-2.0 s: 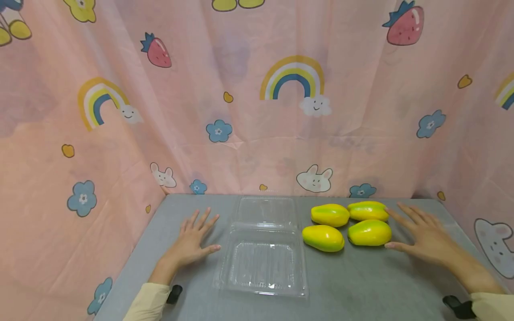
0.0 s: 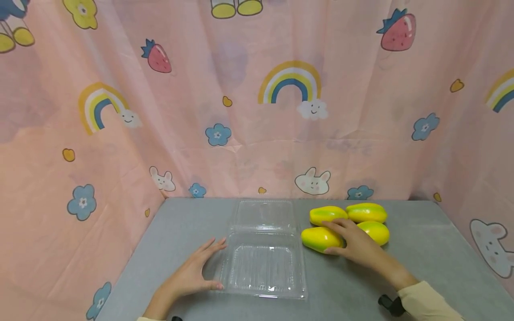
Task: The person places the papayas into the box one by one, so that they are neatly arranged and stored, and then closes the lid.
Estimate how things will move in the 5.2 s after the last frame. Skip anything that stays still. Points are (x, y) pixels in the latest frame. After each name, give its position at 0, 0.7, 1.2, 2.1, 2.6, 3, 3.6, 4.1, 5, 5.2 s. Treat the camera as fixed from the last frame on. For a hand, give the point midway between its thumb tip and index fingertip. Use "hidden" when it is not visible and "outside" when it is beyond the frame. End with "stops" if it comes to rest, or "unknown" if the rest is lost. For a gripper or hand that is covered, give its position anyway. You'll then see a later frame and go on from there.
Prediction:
yellow-green papaya: (323, 240) (323, 240) (323, 240) (324, 235) (321, 230) (312, 228) (295, 228) (284, 230) (269, 231) (267, 232)
right hand: (329, 236) (328, 236) (328, 236) (331, 233) (327, 227) (319, 225) (302, 226) (291, 228) (278, 227) (276, 228)

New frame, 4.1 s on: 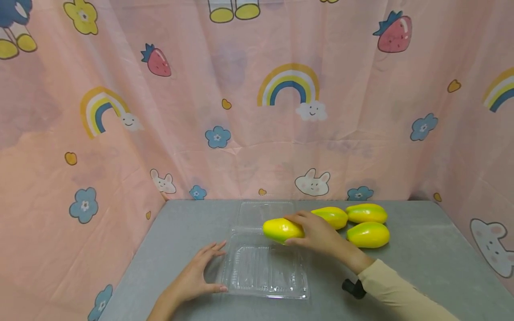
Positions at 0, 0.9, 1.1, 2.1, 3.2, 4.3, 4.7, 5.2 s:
yellow-green papaya: (284, 231) (269, 232) (267, 233) (251, 235) (246, 244) (245, 249) stops
right hand: (290, 229) (278, 228) (276, 229) (260, 232) (257, 241) (256, 246) stops

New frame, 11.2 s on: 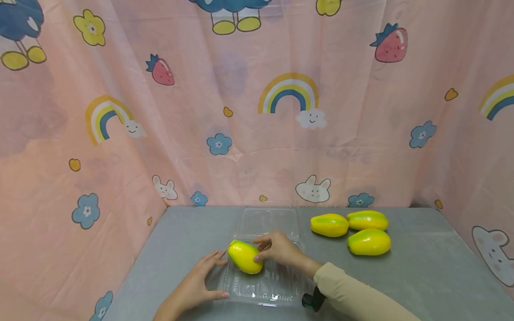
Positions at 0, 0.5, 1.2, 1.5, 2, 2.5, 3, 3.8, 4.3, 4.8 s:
right hand: (260, 249) (259, 253) (258, 249) (257, 250) (259, 249) (261, 251) (263, 251) (272, 242) (309, 220) (335, 212)

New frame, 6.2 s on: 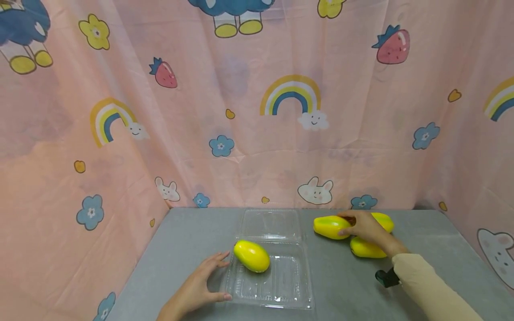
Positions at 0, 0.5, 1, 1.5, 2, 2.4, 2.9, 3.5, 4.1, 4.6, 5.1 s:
yellow-green papaya: (333, 227) (333, 227) (330, 226) (315, 230) (299, 238) (294, 242) (288, 246) (284, 250) (283, 254) stops
right hand: (341, 223) (343, 222) (341, 220) (329, 225) (314, 233) (308, 238) (302, 242) (298, 247) (295, 250) (295, 253) (296, 255)

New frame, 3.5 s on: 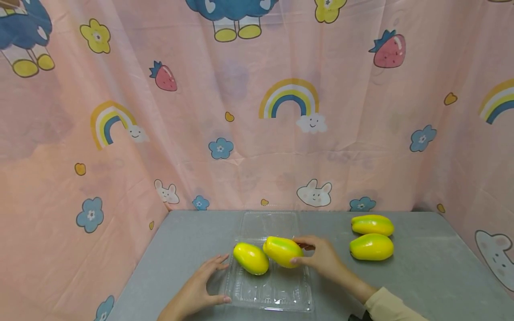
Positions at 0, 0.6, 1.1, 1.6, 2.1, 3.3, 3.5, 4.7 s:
right hand: (297, 249) (294, 252) (294, 255) (295, 257) (296, 257) (307, 246) (320, 240) (377, 240)

